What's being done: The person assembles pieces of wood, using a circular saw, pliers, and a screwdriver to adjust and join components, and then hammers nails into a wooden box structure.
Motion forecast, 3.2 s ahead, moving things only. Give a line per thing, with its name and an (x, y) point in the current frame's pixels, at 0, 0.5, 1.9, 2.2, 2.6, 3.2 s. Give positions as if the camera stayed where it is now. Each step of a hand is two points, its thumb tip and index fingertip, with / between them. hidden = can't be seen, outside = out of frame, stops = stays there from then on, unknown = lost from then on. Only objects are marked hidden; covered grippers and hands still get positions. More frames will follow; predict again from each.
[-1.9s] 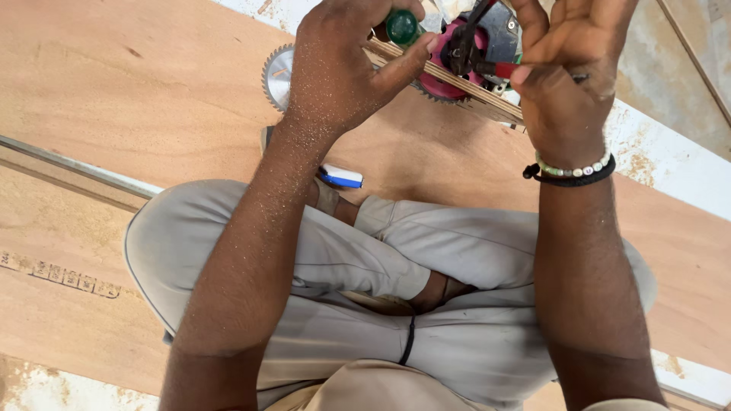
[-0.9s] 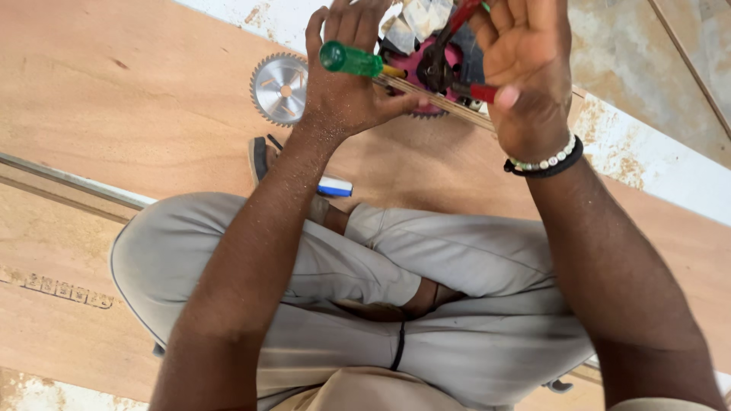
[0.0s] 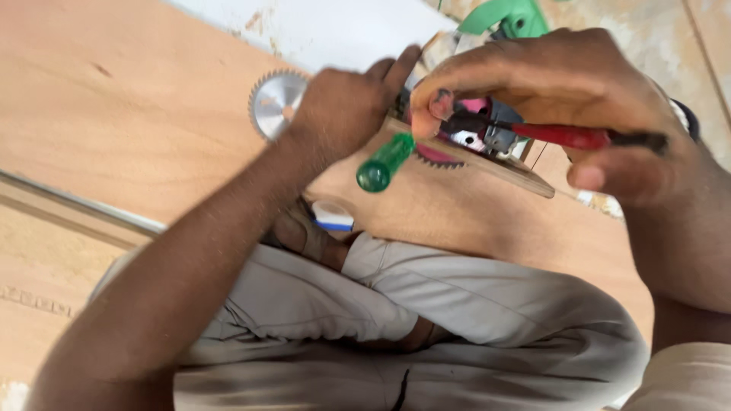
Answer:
red-handled pincer pliers: (503, 123) (525, 161) (511, 159) (537, 167) (521, 174) (521, 152)
green circular saw with pink blade and plywood base: (474, 103) (484, 107) (477, 109) (478, 101) (485, 99) (493, 95)
left hand: (379, 98)/(413, 43) (397, 90)/(430, 49) (395, 94)/(423, 50) (395, 96)/(425, 56) (403, 90)/(425, 57) (404, 95)/(408, 88)
right hand: (584, 175)/(449, 101) (630, 238)/(636, 43) (576, 244)/(590, 41) (606, 260)/(602, 45) (591, 248)/(706, 61) (607, 193)/outside

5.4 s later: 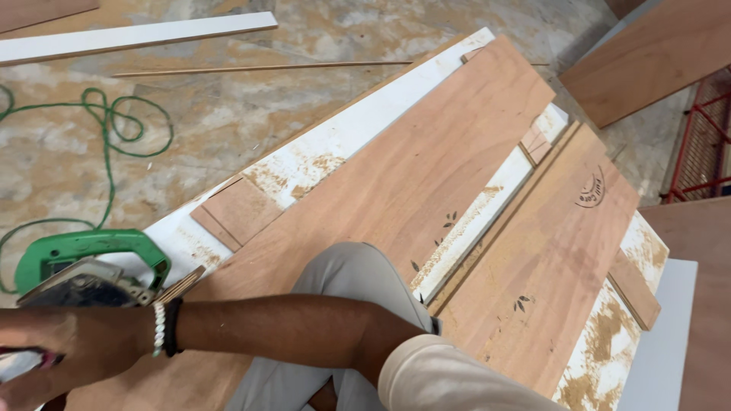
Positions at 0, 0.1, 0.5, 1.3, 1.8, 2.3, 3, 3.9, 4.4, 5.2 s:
red-handled pincer pliers: (29, 358) (23, 352) outside outside outside outside outside outside (82, 260) (277, 266)
green circular saw with pink blade and plywood base: hidden hidden (89, 283) (75, 303) (84, 295) (71, 302) (72, 305) (67, 294) (70, 303) (74, 289)
right hand: (24, 388)/outside (14, 393)/outside outside outside outside (20, 337)/(60, 244) outside/(4, 258) outside (133, 159)/(129, 123) (245, 289)/(250, 266)

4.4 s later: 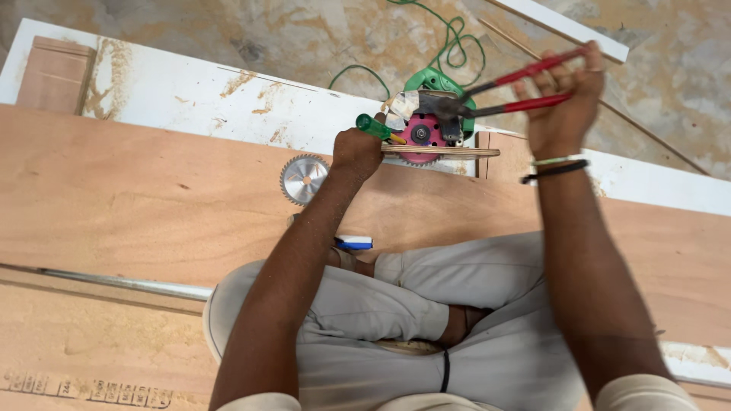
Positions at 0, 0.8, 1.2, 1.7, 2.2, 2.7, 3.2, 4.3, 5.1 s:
red-handled pincer pliers: (503, 96) (514, 213) (489, 222) stops
green-handled screwdriver with yellow shaft: (378, 129) (378, 129) (378, 129) (387, 113) (377, 74) (419, 206) (405, 199) (444, 187) (495, 170)
left hand: (377, 148)/(380, 121) (385, 150)/(377, 127) (386, 150)/(380, 128) (411, 141)/(395, 113) (401, 98)/(386, 102) (398, 214)/(395, 210) (378, 199)/(379, 201) (431, 193)/(428, 198) (455, 176)/(448, 169)
right hand: (588, 64)/(591, 44) (475, 207)/(482, 198) (470, 193)/(479, 168) (467, 160)/(468, 152) (466, 161)/(469, 154) (466, 159)/(473, 151) (482, 169)/(498, 166) (460, 195)/(457, 197) (515, 180)/(503, 171)

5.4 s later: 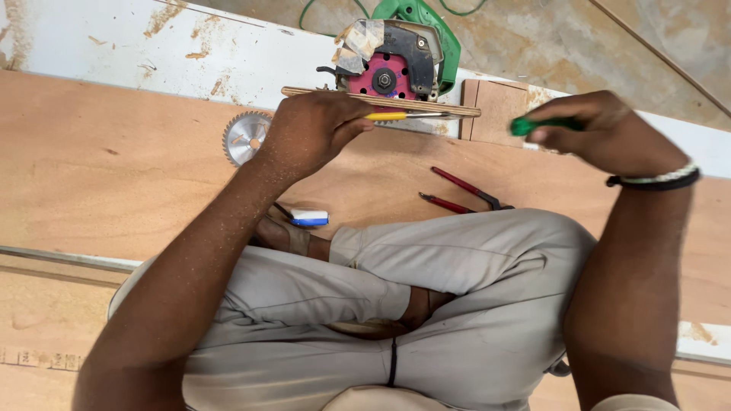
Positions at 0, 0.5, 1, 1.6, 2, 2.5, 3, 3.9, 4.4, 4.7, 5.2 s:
red-handled pincer pliers: (466, 196) (466, 196) (466, 196) (466, 196) (466, 196) (466, 196) (466, 196) (466, 196) (455, 201) (455, 196) (450, 185)
green-handled screwdriver with yellow shaft: (457, 120) (467, 119) (450, 128) (416, 169) (393, 186) (386, 148) (329, 86) (319, 82) (312, 75) (310, 75) (323, 58)
left hand: (369, 127)/(366, 108) (379, 131)/(377, 111) (382, 137)/(384, 116) (394, 174)/(390, 168) (362, 187)/(362, 182) (387, 164)/(386, 158) (366, 100)/(375, 86) (356, 86)/(361, 79) (355, 79)/(361, 72) (350, 81)/(360, 75) (368, 69)/(372, 45)
right hand: (537, 126)/(524, 124) (485, 134)/(476, 118) (476, 132)/(465, 123) (429, 166)/(429, 177) (408, 195)/(400, 185) (423, 144)/(413, 125) (452, 129)/(452, 119) (436, 187)/(471, 186) (430, 198)/(451, 176) (442, 179)/(451, 165) (432, 155)/(441, 144)

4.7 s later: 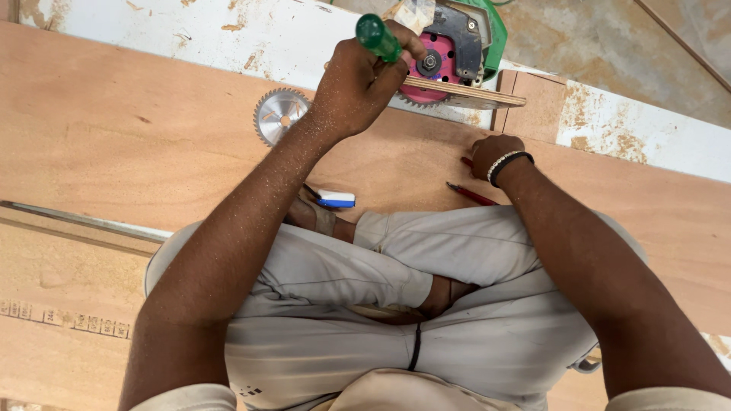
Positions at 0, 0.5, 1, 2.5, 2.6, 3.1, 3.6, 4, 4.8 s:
red-handled pincer pliers: (482, 191) (478, 178) (471, 174) (578, 181) (605, 183) outside (564, 170) (614, 150) (557, 104)
green-handled screwdriver with yellow shaft: (384, 45) (404, 29) (430, 38) hidden hidden hidden hidden (380, 71) (380, 71)
left hand: (402, 60)/(413, 56) (424, 48)/(431, 24) (429, 71)/(412, 58) unknown
right hand: (470, 173)/(480, 159) (463, 147)/(472, 137) (449, 150)/(453, 148) (480, 120)/(462, 124) (500, 115)/(479, 116) (612, 72)/(564, 79) (450, 170)/(444, 143) (467, 180)/(491, 126) (633, 79)/(594, 56)

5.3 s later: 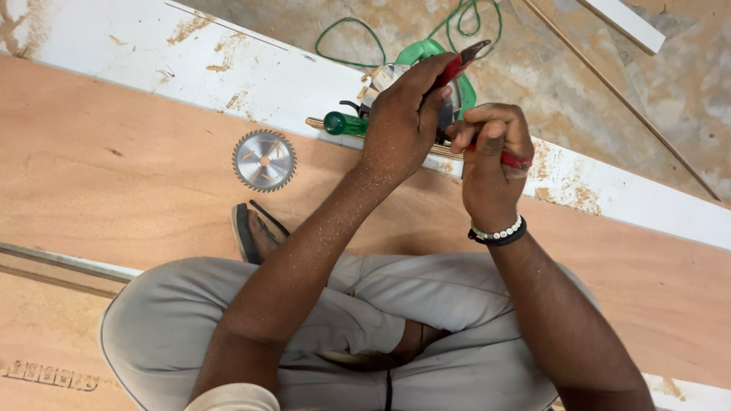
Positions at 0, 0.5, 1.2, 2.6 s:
red-handled pincer pliers: (463, 114) (461, 117) hidden (516, 170)
green circular saw with pink blade and plywood base: (405, 91) (405, 91) (405, 91) (405, 143)
right hand: (499, 127)/(474, 118) (477, 133)/(461, 114) (397, 128)/(405, 87) (604, 108)/(602, 102)

